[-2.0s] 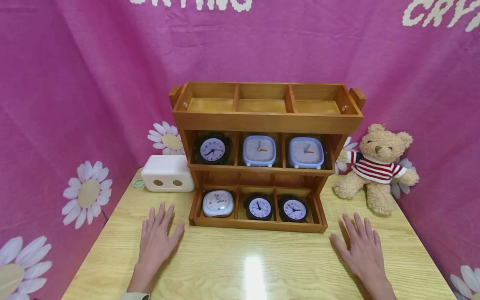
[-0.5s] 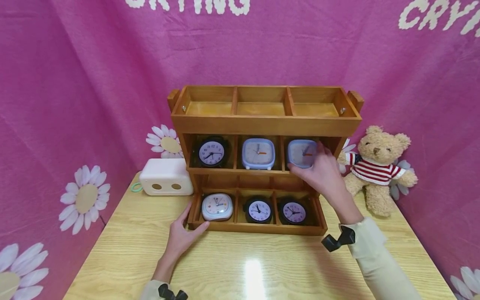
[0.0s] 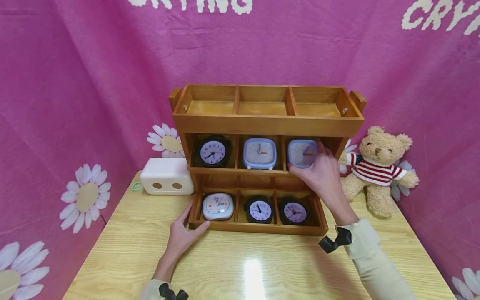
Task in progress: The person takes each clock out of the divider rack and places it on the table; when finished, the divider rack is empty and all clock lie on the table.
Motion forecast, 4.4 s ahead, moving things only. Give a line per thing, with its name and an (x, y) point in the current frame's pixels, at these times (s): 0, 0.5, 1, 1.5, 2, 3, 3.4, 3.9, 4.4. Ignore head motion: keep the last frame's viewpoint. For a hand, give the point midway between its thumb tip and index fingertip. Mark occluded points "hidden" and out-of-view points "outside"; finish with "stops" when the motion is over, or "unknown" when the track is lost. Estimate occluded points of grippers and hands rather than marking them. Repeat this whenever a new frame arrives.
light blue square alarm clock: (305, 154) (305, 152) (310, 151) (321, 156) (345, 171) (363, 209) (354, 217) stops
right hand: (303, 153) (303, 150) (308, 151) (318, 156) (342, 169) (359, 206) (351, 215) stops

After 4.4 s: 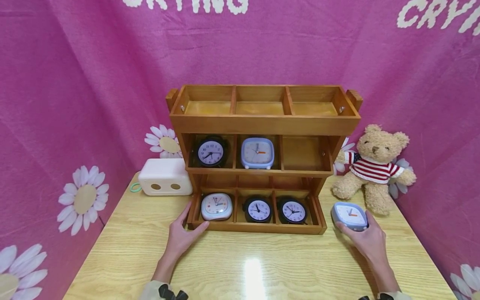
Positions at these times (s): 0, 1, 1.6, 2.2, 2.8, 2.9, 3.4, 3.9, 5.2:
light blue square alarm clock: (257, 152) (257, 152) (257, 152) (257, 152) (254, 152) (252, 152) (252, 151) (252, 150) (283, 177)
right hand: (351, 215) (340, 188) (314, 168) (274, 158) (256, 152) (254, 151) (254, 151) (253, 151) (286, 173)

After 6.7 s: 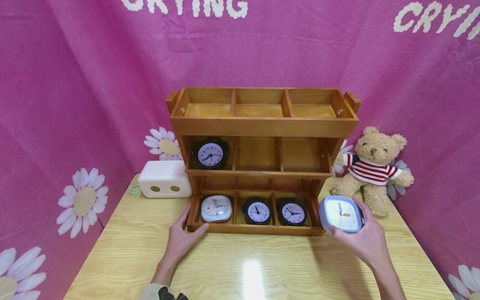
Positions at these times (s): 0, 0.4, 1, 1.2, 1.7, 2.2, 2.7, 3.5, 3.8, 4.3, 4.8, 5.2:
light blue square alarm clock: (341, 215) (367, 226) (395, 240) (393, 241) (392, 237) stops
right hand: (341, 211) (366, 223) (396, 234) (393, 235) (395, 233) (395, 233) (407, 228) (334, 193) (291, 180) (241, 167) (218, 154) (214, 155)

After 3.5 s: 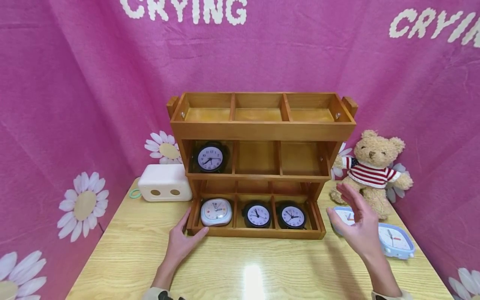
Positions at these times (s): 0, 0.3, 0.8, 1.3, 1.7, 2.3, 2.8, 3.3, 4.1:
large black twin-bell alarm clock: (210, 158) (210, 158) (210, 158) (210, 158) (210, 158) (209, 157) (213, 154) (223, 166) (265, 206)
right hand: (333, 196) (290, 183) (241, 170) (217, 157) (214, 159) (213, 161) (215, 157) (226, 167) (266, 204)

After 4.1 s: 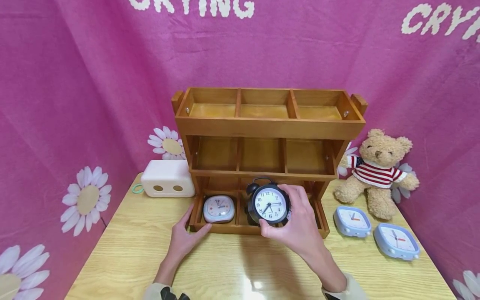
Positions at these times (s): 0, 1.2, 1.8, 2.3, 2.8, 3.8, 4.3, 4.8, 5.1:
large black twin-bell alarm clock: (269, 204) (366, 256) (372, 264) stops
left hand: (206, 211) (206, 211) (206, 211) (206, 211) (206, 211) (208, 203) (220, 203) (228, 207) (229, 206)
right hand: (271, 202) (364, 252) (372, 260) (351, 236) (323, 221) (318, 220) stops

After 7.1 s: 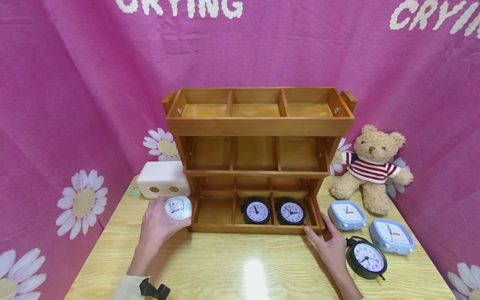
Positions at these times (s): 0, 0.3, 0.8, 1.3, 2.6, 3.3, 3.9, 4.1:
small pale blue-white rounded clock: (178, 208) (167, 210) (167, 213) (168, 212) (164, 214) stops
left hand: (185, 207) (174, 207) (175, 210) (175, 209) (212, 199) (253, 204) (260, 211) (261, 213)

